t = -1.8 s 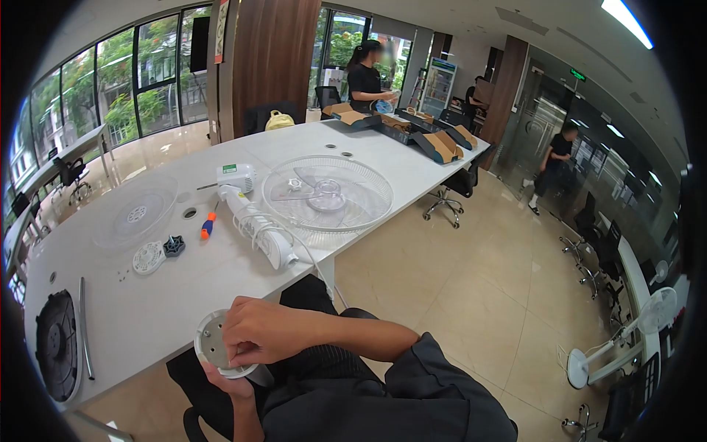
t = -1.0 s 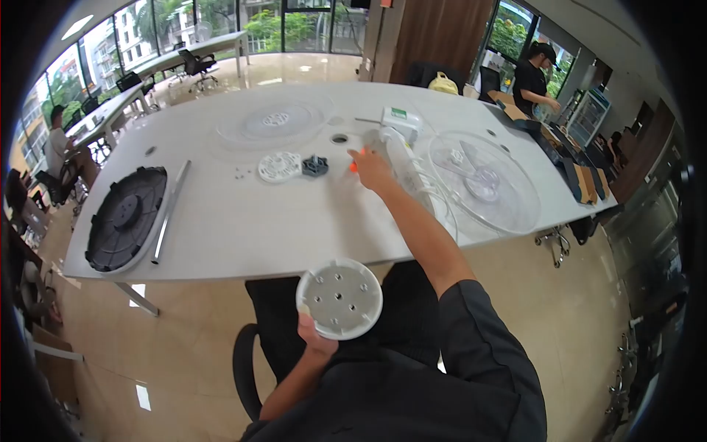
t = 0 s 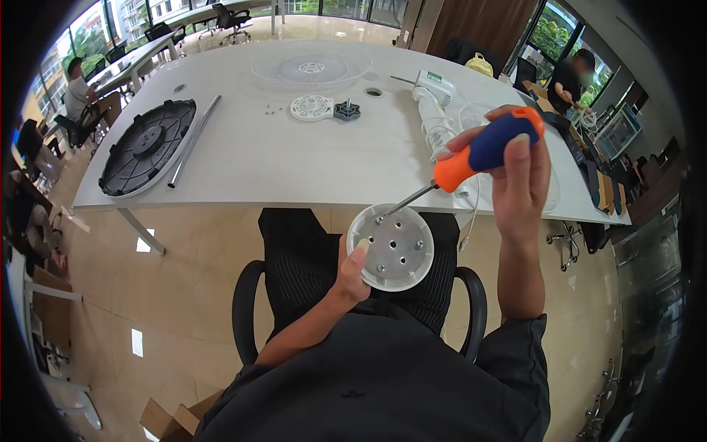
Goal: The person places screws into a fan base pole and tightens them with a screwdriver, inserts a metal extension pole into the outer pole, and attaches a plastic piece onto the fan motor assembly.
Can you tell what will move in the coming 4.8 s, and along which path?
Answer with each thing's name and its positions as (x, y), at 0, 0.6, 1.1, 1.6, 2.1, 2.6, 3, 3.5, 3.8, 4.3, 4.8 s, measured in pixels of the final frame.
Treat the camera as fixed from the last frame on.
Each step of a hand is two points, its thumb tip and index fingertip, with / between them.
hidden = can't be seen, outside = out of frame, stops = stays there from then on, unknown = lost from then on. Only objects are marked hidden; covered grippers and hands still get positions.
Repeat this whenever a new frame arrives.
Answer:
orange and blue screwdriver: (464, 164) (441, 161) (426, 153) (439, 149) (456, 158) (460, 162) (460, 171) (449, 164) (442, 166) (438, 167) (434, 168)
right hand: (517, 136)/(490, 117) (477, 132)/(453, 92) (471, 121)/(401, 100) (405, 137)/(428, 94) (448, 148)/(439, 91) (459, 148)/(454, 103) (470, 157)/(451, 84) (451, 147)/(464, 104) (420, 162)/(430, 93) (432, 141)/(439, 93) (446, 141)/(453, 116)

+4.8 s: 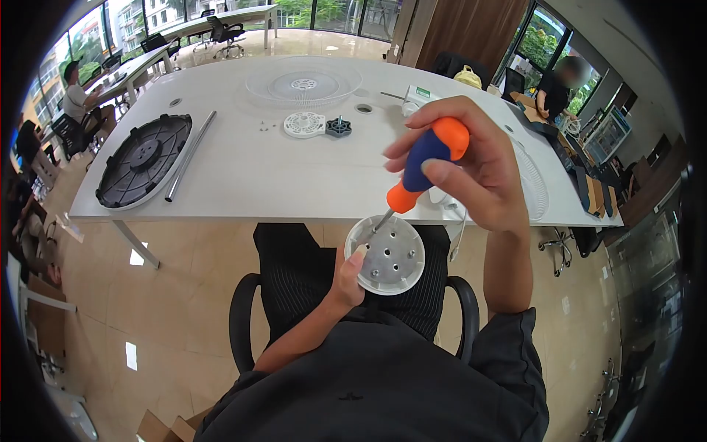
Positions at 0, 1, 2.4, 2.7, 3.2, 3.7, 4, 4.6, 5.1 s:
white plastic fan pole with round flange: (384, 256) (382, 254) (390, 260) (393, 262) (389, 275) (371, 267) (382, 277) (383, 273) (392, 259)
orange and blue screwdriver: (413, 182) (404, 175) (427, 182) (451, 186) (463, 193) (488, 204) (482, 249) (469, 233) (467, 227)
left hand: (359, 252)/(382, 229) (354, 250)/(376, 227) (357, 251)/(383, 235) (358, 257)/(378, 240) (352, 272)/(385, 248) (334, 265)/(365, 243) (354, 267)/(387, 233) (356, 263)/(384, 232) (367, 260)/(379, 232)
right hand: (419, 159)/(427, 136) (407, 167)/(410, 102) (401, 171)/(421, 145) (423, 172)/(445, 155) (441, 172)/(456, 160) (480, 177)/(481, 167) (466, 230)/(473, 212) (453, 212)/(457, 198) (470, 189)/(468, 179)

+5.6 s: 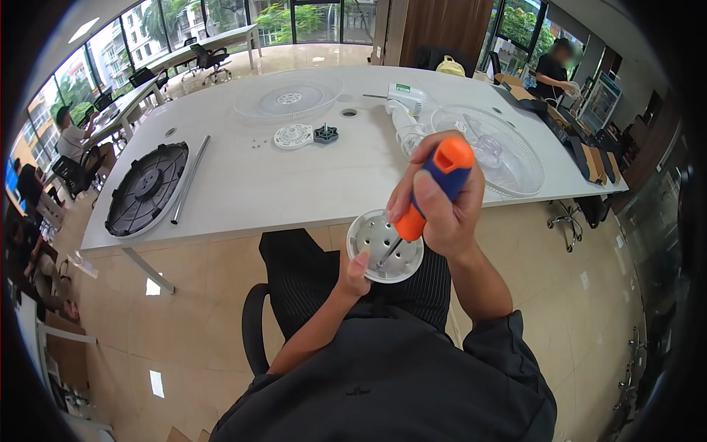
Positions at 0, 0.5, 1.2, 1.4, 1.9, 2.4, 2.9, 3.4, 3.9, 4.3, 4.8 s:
orange and blue screwdriver: (424, 201) (409, 197) (417, 202) (405, 200) (416, 196) (404, 200) (403, 204) (390, 203) (438, 176) (455, 175) (445, 179)
left hand: (360, 251)/(380, 223) (364, 251)/(381, 219) (354, 252)/(374, 224) (364, 256)/(380, 228) (353, 252)/(369, 223) (347, 245)/(365, 217) (346, 243)/(365, 217) stops
right hand: (418, 168)/(419, 156) (422, 173)/(388, 144) (417, 160)/(396, 133) (397, 155)/(391, 129) (393, 164)/(412, 136) (403, 190)/(413, 156) (425, 197)/(393, 138) (381, 197)/(386, 147) (468, 152)/(455, 109) (483, 146)/(469, 118) (470, 153)/(453, 113)

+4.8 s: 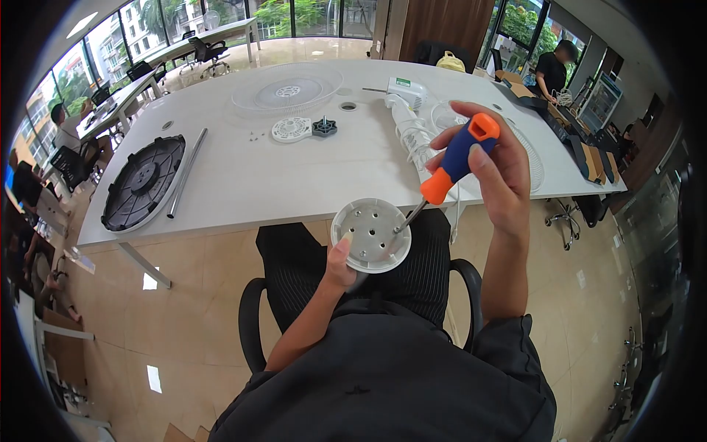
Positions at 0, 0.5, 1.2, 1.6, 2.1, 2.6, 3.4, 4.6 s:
orange and blue screwdriver: (447, 173) (443, 176) (432, 172) (432, 167) (436, 177) (442, 172) (432, 168) (428, 176)
right hand: (473, 148)/(456, 107) (472, 159)/(450, 104) (446, 138)/(444, 104) (443, 138)/(438, 102) (443, 142)/(455, 120) (440, 143)/(445, 122) (423, 141)/(439, 113) (417, 143)/(442, 124)

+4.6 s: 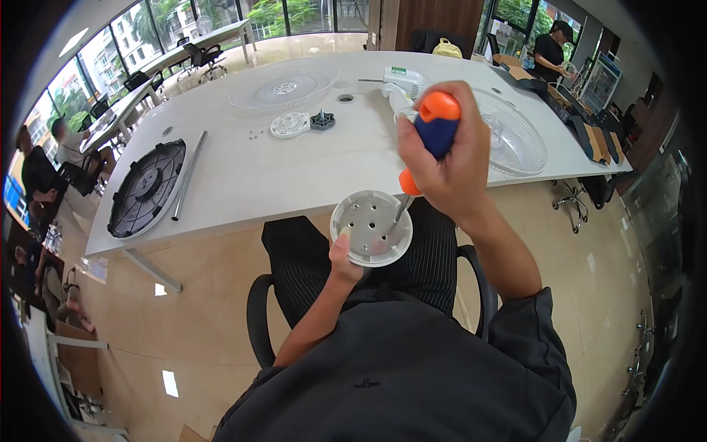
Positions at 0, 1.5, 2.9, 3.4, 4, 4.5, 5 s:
white plastic fan pole with round flange: (371, 231) (293, 245) (275, 206) (474, 184) (480, 193) (438, 202) (453, 188)
orange and blue screwdriver: (423, 157) (373, 126) (376, 134) stops
chrome metal extension pole: (188, 175) (188, 175) (188, 175) (188, 175) (202, 163) (231, 59) (319, 84)
left hand: (340, 235)/(357, 202) (283, 238)/(266, 219) (224, 232)/(257, 215) (182, 203)/(173, 205) (202, 183)/(208, 184) (251, 93)/(264, 100) (297, 136)/(330, 163)
right hand: (404, 122)/(428, 99) (367, 130)/(379, 123) (288, 191)/(307, 151) (430, 218)/(436, 182) (449, 225)/(454, 207) (407, 235)/(412, 209) (471, 187)/(439, 173)

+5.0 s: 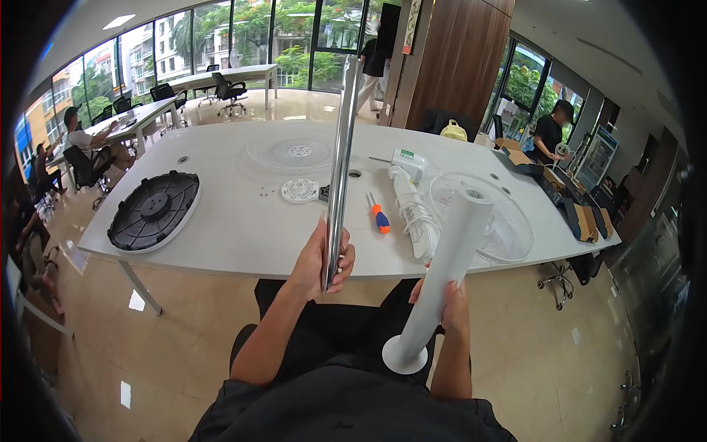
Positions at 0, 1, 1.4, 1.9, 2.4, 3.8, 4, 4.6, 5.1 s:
white plastic fan pole with round flange: (440, 281) (387, 278) (376, 281) (373, 283) (358, 284) (342, 298) (347, 289) (363, 268) (376, 252)
chrome metal extension pole: (340, 171) (361, 92) (347, 85) (330, 117) (346, 129) (313, 251) (314, 235) (326, 238) (339, 250)
left hand: (317, 219)/(341, 248) (385, 125)/(408, 137) (400, 155)/(408, 164) (377, 168)/(386, 176) (362, 178)/(365, 187) (326, 190)/(333, 180) (341, 256)/(331, 240) (356, 237)/(353, 231) (363, 248)/(358, 238)
right hand: (454, 282)/(429, 266) (380, 292)/(372, 279) (367, 292)/(375, 278) (363, 292)/(373, 280) (350, 287)/(353, 277) (335, 313)/(344, 294) (331, 300)/(349, 285) (368, 289)/(377, 266) (470, 192)/(470, 190)

